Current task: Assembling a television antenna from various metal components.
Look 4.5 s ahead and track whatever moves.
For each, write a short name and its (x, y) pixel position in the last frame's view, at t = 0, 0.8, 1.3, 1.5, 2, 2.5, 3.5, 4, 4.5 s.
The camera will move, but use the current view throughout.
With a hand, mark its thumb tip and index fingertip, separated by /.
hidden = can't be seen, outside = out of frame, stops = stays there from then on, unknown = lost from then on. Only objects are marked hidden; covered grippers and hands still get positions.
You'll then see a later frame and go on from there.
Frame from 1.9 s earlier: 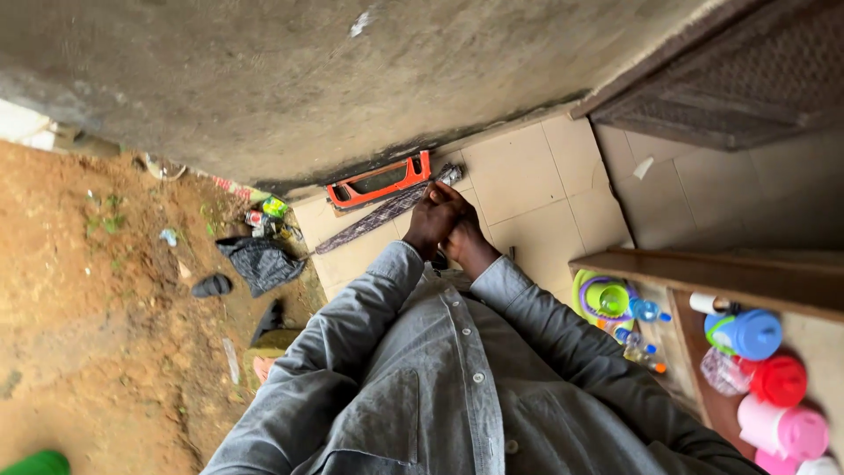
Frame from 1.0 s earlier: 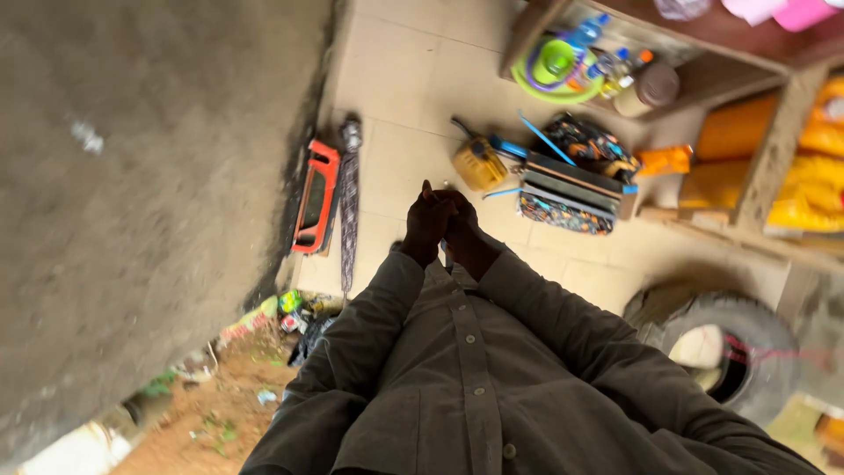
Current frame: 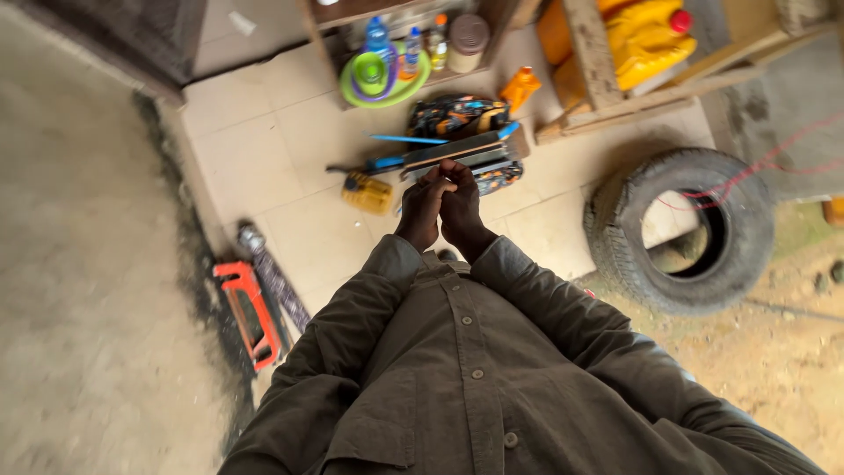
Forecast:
left hand: (449, 184)/(450, 174) (575, 184)/(575, 160) (595, 185)/(599, 167) (625, 197)/(623, 177) (721, 199)/(729, 164) (787, 212)/(791, 181) outside outside outside
right hand: (432, 179)/(443, 165) (567, 165)/(578, 163) (588, 166)/(597, 167) (605, 172)/(608, 175) (704, 170)/(719, 170) (764, 185)/(782, 189) outside outside outside

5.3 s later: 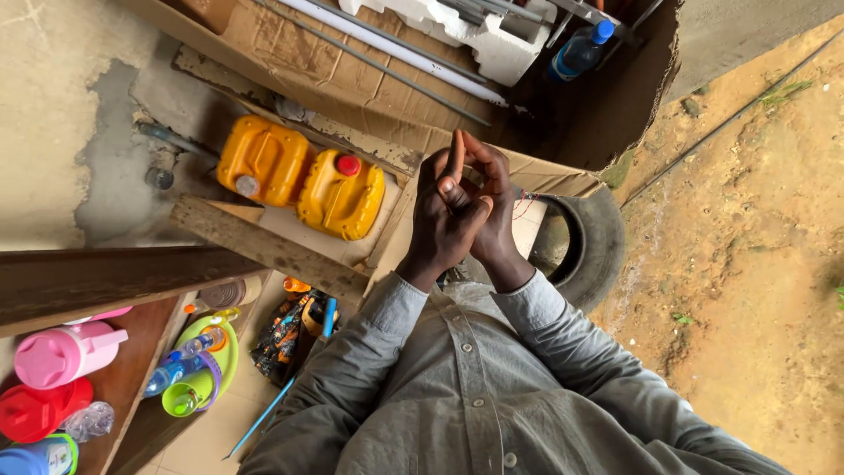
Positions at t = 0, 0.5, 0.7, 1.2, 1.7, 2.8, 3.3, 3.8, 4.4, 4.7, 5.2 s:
white metal pole with rusty ends: (389, 46) (389, 46) (389, 46) (389, 46) (389, 46) (364, 43) (368, 42) (382, 34) outside outside outside
left hand: (488, 205)/(451, 135) (485, 157)/(446, 88) (473, 141)/(433, 74) (450, 128)/(407, 67) (442, 54)/(421, 25) (427, 56)/(415, 49) (428, 57)/(412, 46) (430, 54)/(399, 30) (428, 1)/outside outside outside
right hand: (441, 185)/(467, 138) (441, 136)/(462, 92) (429, 120)/(447, 81) (406, 104)/(421, 77) (426, 54)/(436, 32) (436, 82)/(433, 56) (429, 78)/(443, 63) (445, 52)/(449, 51) (466, 23)/(471, 14) (474, 15)/(478, 3) (481, 8)/outside

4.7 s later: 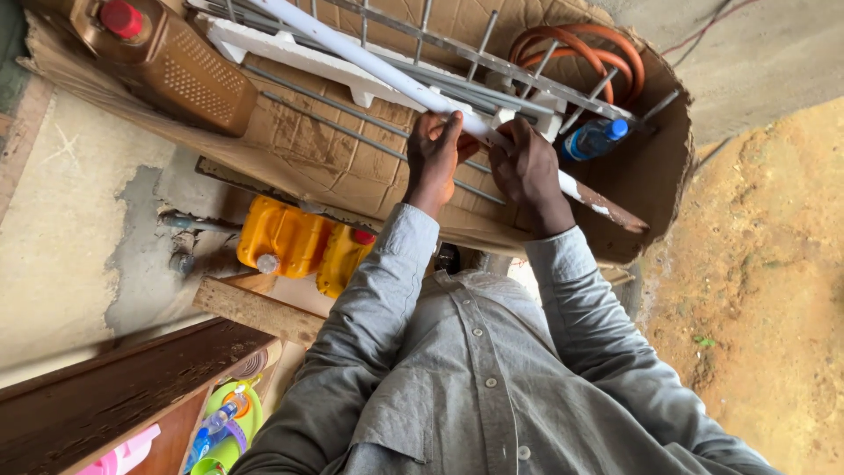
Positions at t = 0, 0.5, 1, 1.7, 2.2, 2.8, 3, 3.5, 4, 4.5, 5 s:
white metal pole with rusty ends: (411, 88) (403, 82) (338, 157) (343, 253) (399, 295) (445, 388) (455, 411) (410, 468) outside outside outside
left hand: (458, 113)/(453, 111) (459, 119)/(457, 98) (431, 173)/(439, 154) (434, 262)/(445, 239) (481, 302)/(493, 279) (537, 402)/(539, 365) (528, 425)/(531, 386) outside/(455, 444) outside outside outside
right hand: (497, 146)/(501, 137) (509, 158)/(519, 127) (503, 236)/(501, 239) (482, 268)/(487, 227) (534, 307)/(535, 271) (584, 388)/(584, 361) (576, 412)/(576, 382) (496, 469)/(490, 438) outside outside outside

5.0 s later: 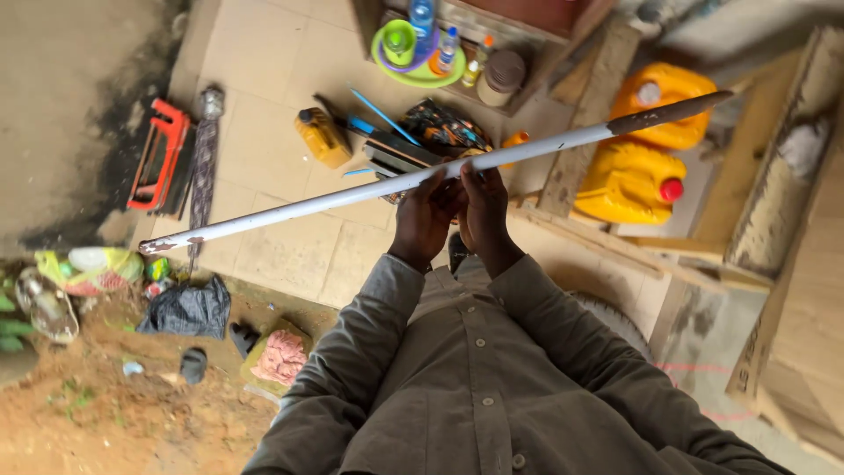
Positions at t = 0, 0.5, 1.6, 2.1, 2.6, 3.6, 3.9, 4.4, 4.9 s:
white metal pole with rusty ends: (415, 178) (386, 195) (244, 272) (195, 292) (128, 277) (58, 221) outside outside outside
left hand: (434, 173)/(447, 162) (400, 184)/(410, 175) (289, 225)/(290, 215) (241, 238)/(242, 225) (169, 211)/(174, 201) (72, 166)/(88, 153) (8, 161)/(25, 148) outside outside
right hand: (469, 168)/(467, 157) (433, 166)/(432, 165) (304, 192)/(302, 196) (250, 201)/(250, 206) (168, 173)/(170, 182) (91, 122)/(97, 139) (15, 112)/(34, 132) outside/(9, 123) outside/(18, 107)

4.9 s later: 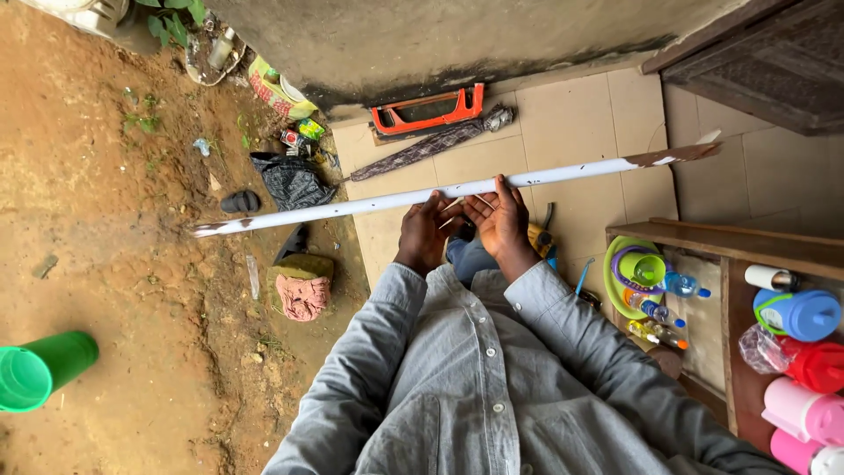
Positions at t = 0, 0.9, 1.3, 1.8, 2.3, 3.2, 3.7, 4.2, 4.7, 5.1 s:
white metal pole with rusty ends: (442, 193) (491, 125) (462, 114) (405, 96) (388, 99) (388, 94) (369, 60) (366, 55) (364, 68) (364, 68)
left hand: (433, 193)/(444, 195) (480, 143)/(480, 131) (457, 130)/(456, 117) (384, 97)/(380, 86) (367, 103)/(364, 83) (367, 76)/(361, 58) (373, 62)/(343, 30) (378, 59)/(346, 33) (373, 63)/(373, 50) (378, 76)/(392, 91)
right hand: (502, 178)/(492, 180) (484, 123)/(489, 109) (447, 124)/(449, 110) (387, 96)/(393, 85) (363, 96)/(364, 81) (369, 88)/(369, 82) (353, 44)/(351, 23) (363, 42)/(374, 25) (372, 47)/(371, 58) (370, 74)/(375, 90)

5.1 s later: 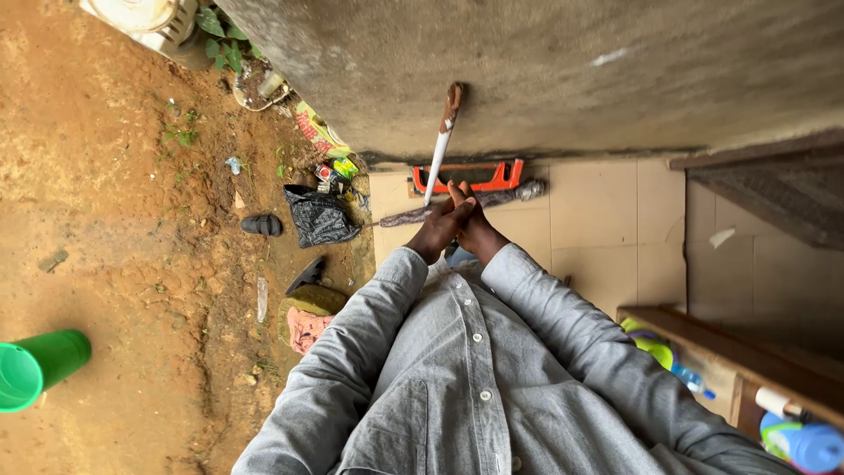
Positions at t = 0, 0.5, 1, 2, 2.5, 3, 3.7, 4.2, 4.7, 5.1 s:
left hand: (470, 201)/(473, 205) (490, 237)/(495, 236) (547, 271)/(539, 254) (618, 377)/(619, 370) (602, 427)/(614, 408) (555, 463)/(573, 444) outside outside outside outside
right hand: (452, 182)/(451, 192) (469, 226)/(459, 223) (537, 269)/(547, 245) (627, 382)/(631, 371) (602, 410)/(628, 414) (567, 451)/(573, 457) outside outside outside outside

